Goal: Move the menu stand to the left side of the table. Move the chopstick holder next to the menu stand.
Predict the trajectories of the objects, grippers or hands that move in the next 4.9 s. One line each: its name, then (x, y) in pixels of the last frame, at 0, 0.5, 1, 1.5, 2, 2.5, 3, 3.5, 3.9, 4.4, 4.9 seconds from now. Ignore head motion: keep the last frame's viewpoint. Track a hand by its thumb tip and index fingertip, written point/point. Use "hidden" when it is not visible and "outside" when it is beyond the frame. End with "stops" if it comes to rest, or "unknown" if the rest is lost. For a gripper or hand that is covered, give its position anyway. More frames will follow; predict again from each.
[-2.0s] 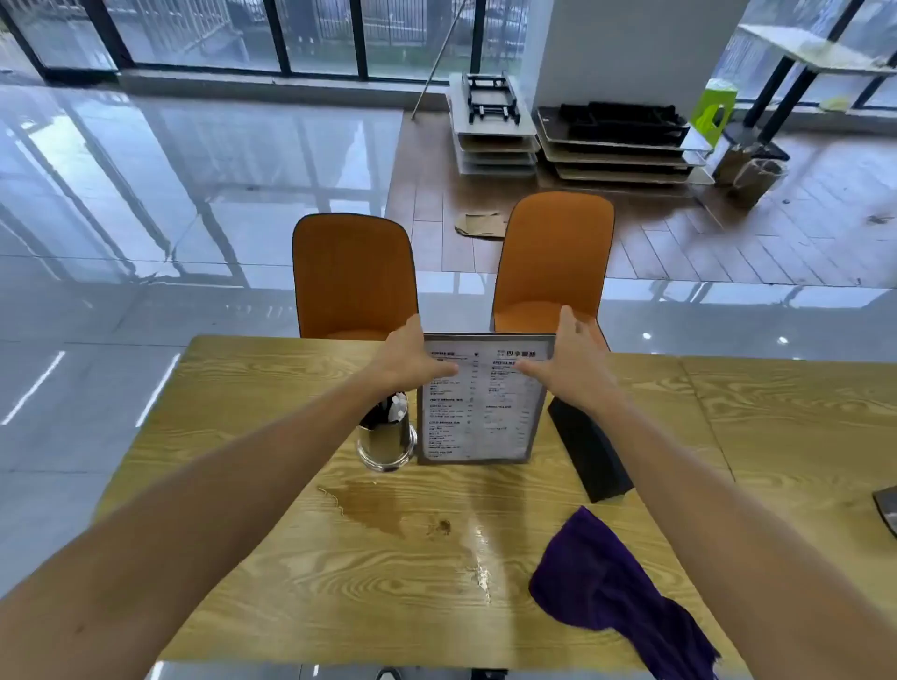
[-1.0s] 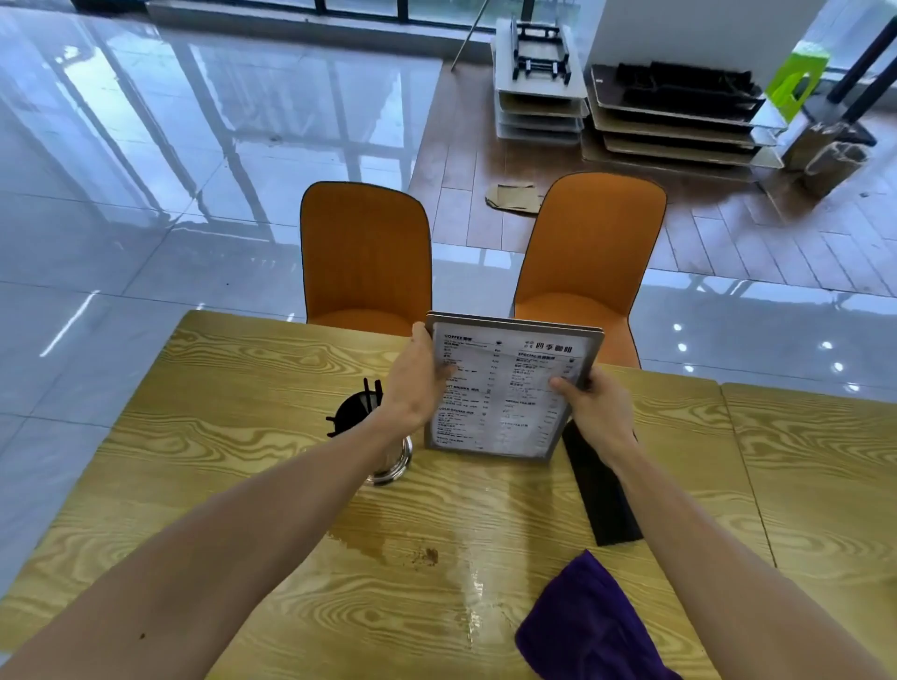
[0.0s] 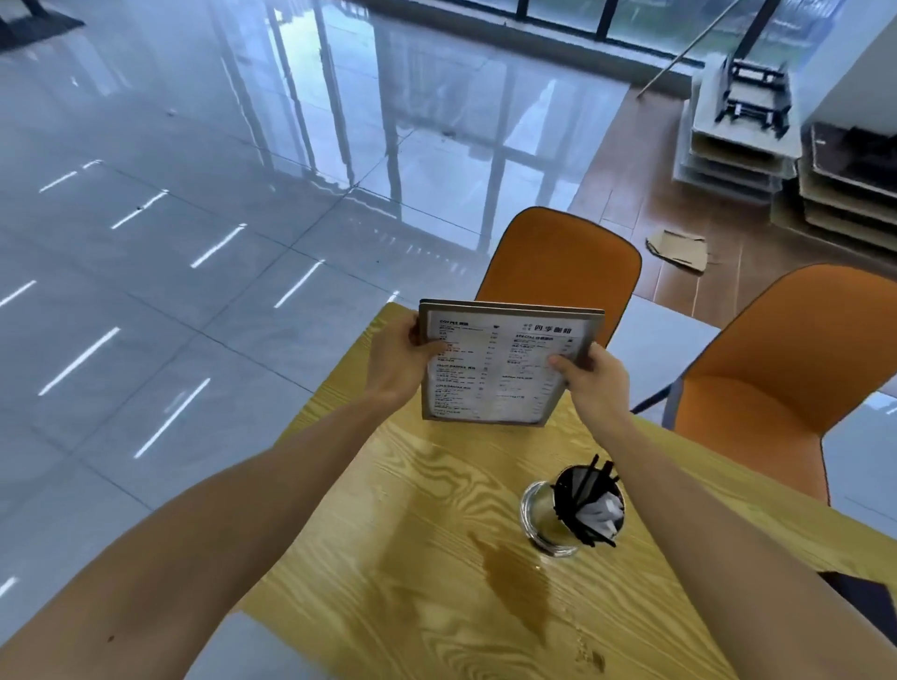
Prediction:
framed menu stand: (499, 365) (403, 343) (355, 325) stops
metal chopstick holder: (572, 509) (572, 509) (572, 509) (572, 509) (572, 509) (572, 509) (539, 487) (381, 463) (302, 454) (288, 440) (289, 444)
left hand: (443, 345)/(438, 332) (347, 335)/(345, 320) (301, 326)/(292, 317) (353, 364)/(288, 357) (520, 472)/(508, 406) (585, 551)/(564, 473) (547, 518)/(522, 458) (380, 485)/(356, 438) (292, 474)/(267, 436) (286, 466)/(256, 451) (412, 492)/(385, 452)
right hand: (554, 358)/(560, 354) (449, 326)/(455, 321) (395, 292)/(403, 283) (433, 323)/(448, 291) (600, 394)/(611, 356) (615, 555)/(624, 475) (547, 528)/(562, 453) (373, 504)/(390, 426) (292, 490)/(291, 421) (289, 464)/(300, 405) (435, 471)/(449, 429)

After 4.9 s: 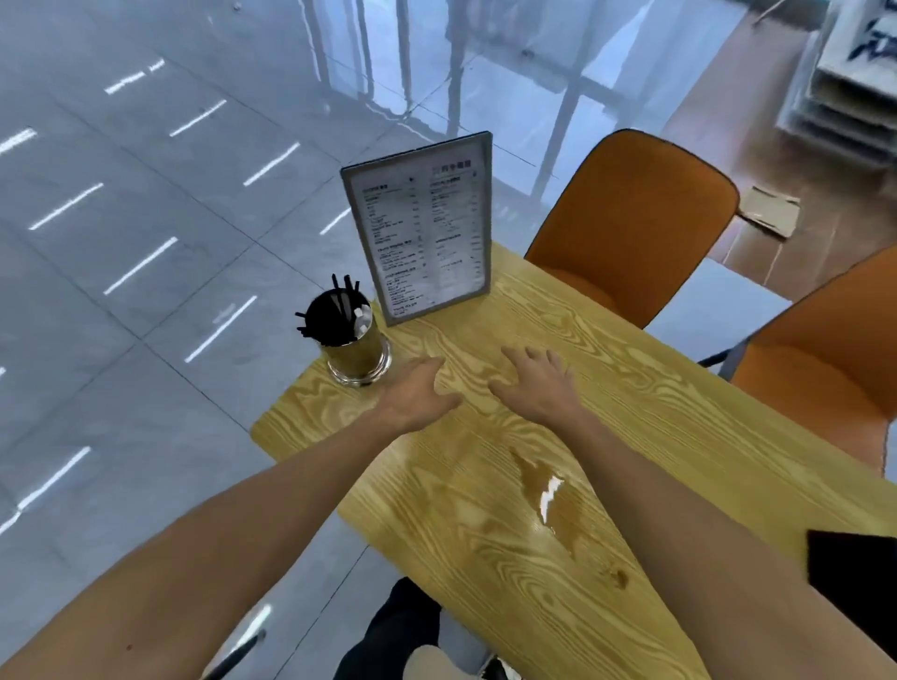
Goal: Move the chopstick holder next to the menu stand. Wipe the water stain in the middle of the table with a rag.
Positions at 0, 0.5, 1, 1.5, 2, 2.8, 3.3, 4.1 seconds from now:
purple rag: outside outside outside outside outside (692, 539) (578, 479) (553, 428)
left hand: (464, 394)/(439, 357) (669, 493)/(644, 423) (751, 672)/(730, 580) outside outside (689, 554)/(681, 565) (547, 428)/(556, 428) (560, 389)/(563, 402)
right hand: (488, 378)/(505, 342) (692, 498)/(720, 460) (760, 667)/(788, 613) outside outside (752, 541)/(719, 527) (654, 461)/(641, 481) (587, 487)/(592, 487)

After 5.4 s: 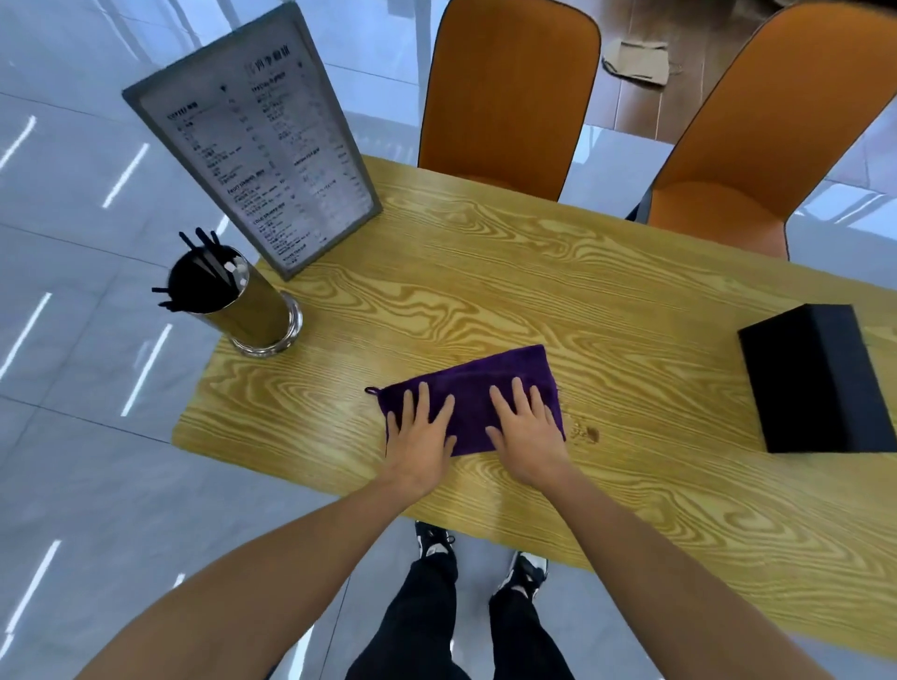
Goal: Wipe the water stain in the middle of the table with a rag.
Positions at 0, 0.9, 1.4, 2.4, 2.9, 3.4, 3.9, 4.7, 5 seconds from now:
purple rag: (474, 401) (505, 329) (505, 328) (471, 392) (490, 274) (558, 254) (593, 306) (693, 412) (692, 468)
left hand: (450, 435)/(446, 395) (495, 369)/(494, 329) (493, 371)/(495, 330) (466, 447)/(453, 409) (488, 312)/(482, 274) (550, 291)/(553, 255) (577, 351)/(583, 313) (672, 439)/(690, 416) (665, 503)/(688, 472)
right hand: (489, 426)/(497, 386) (511, 355)/(513, 316) (510, 358)/(513, 319) (483, 421)/(480, 379) (499, 296)/(501, 262) (562, 281)/(569, 249) (592, 341)/(597, 305) (700, 447)/(711, 411) (700, 504)/(710, 462)

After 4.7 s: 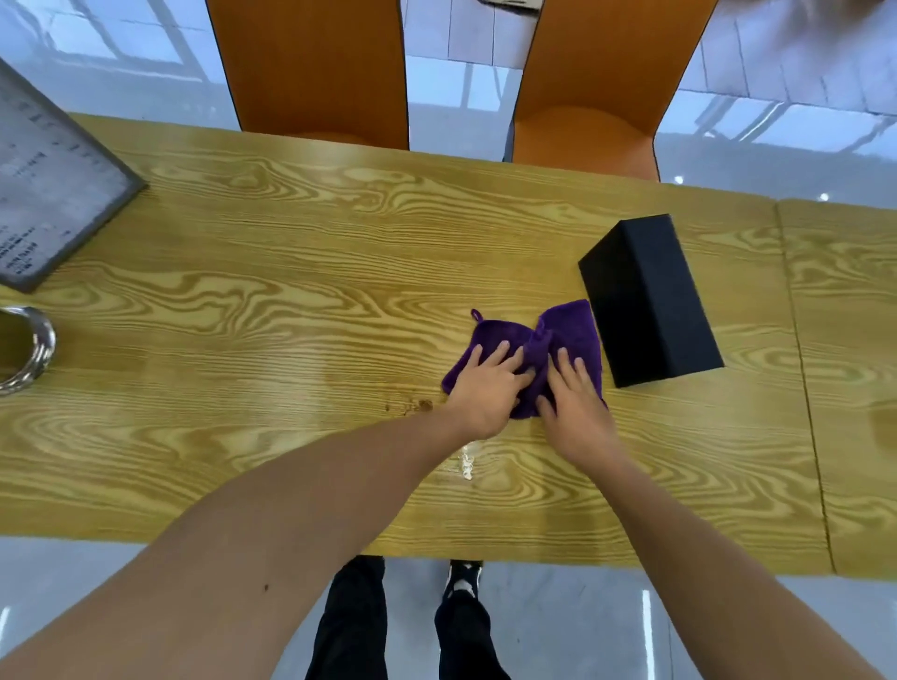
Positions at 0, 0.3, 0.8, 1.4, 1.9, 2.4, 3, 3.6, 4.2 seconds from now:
purple rag: (533, 359) (535, 419) (502, 500) (443, 444) (384, 307) (383, 304) (407, 374) (431, 486) (413, 464)
left hand: (512, 392)/(532, 363) (511, 462)/(533, 425) (487, 596)/(505, 536) (403, 443)/(407, 428) (352, 340)/(354, 327) (361, 338)/(366, 314) (399, 410)/(395, 386) (431, 542)/(425, 501) (404, 520)/(406, 478)
right hand: (542, 395)/(553, 354) (545, 456)/(554, 409) (524, 545)/(518, 497) (455, 432)/(458, 430) (411, 325)/(420, 321) (417, 332)/(412, 305) (423, 413)/(414, 387) (452, 539)/(440, 495) (434, 518)/(426, 470)

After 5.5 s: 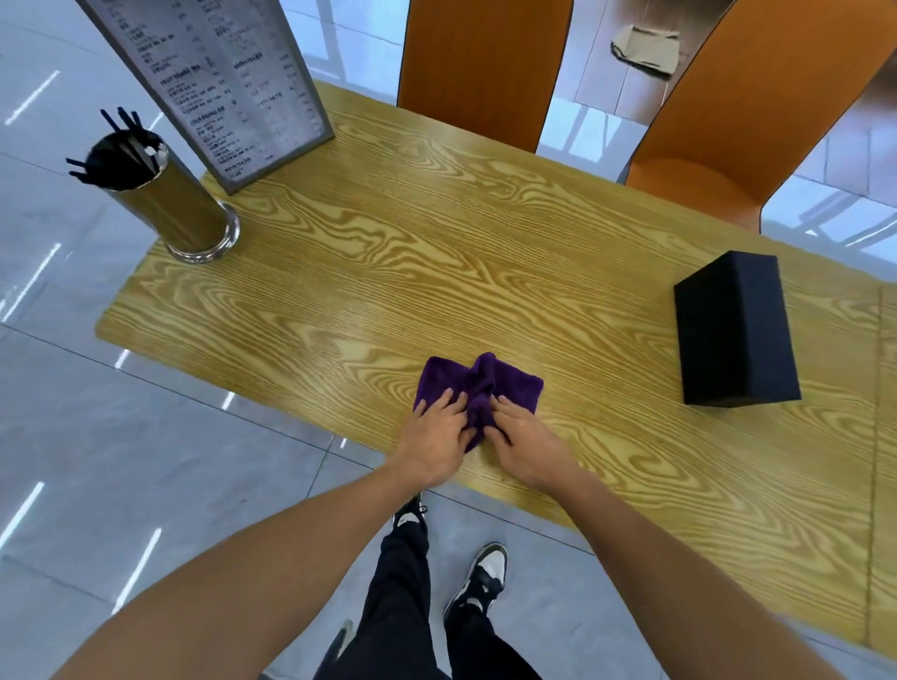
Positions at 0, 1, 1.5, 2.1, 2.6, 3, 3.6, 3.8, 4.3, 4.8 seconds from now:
purple rag: (479, 391) (503, 376) (489, 370) (482, 311) (482, 345) (492, 398) (528, 469) (537, 498) (606, 401) (590, 449)
left hand: (470, 425)/(470, 410) (479, 395)/(478, 388) (441, 393)/(465, 350) (439, 312)/(458, 275) (436, 371)/(460, 331) (463, 447)/(484, 405) (520, 521)/(545, 495) (532, 546)/(554, 524) (608, 421)/(635, 394) (602, 481)/(624, 460)
right hand: (488, 428)/(481, 403) (549, 383)/(537, 377) (509, 377)/(508, 342) (487, 301)/(483, 266) (495, 368)/(482, 318) (528, 443)/(508, 390) (589, 542)/(568, 485) (603, 561)/(580, 508) (703, 448)/(681, 410) (656, 505)/(656, 461)

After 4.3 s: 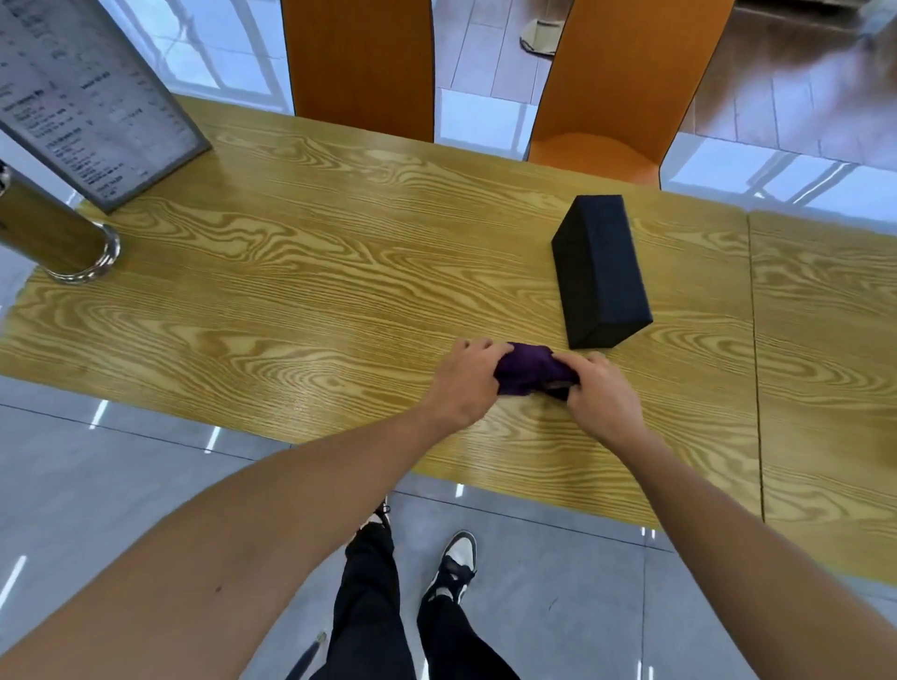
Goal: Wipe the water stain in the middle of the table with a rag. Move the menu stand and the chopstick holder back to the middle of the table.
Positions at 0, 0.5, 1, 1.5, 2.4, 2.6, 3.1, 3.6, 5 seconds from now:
framed menu stand: (77, 101) (77, 101) (77, 101) (77, 101) (77, 101) (77, 101) (77, 101) (77, 101) (237, 99)
purple rag: (533, 369) (525, 419) (493, 497) (514, 400) (517, 408) (517, 408) (517, 408) hidden hidden
left hand: (483, 373)/(508, 343) (490, 434)/(512, 411) (468, 529)/(478, 526) (492, 443)/(503, 410) (405, 342)/(372, 288) (351, 313)/(311, 259) (159, 212)/(109, 181) (50, 95)/(34, 125) (213, 104)/(169, 120)
right hand: (577, 385)/(556, 354) (548, 449)/(546, 408) (521, 528)/(501, 503) (561, 444)/(547, 407) (441, 352)/(443, 295) (395, 325)/(394, 265) (235, 219)/(229, 157) (102, 102)/(122, 49) (285, 98)/(299, 92)

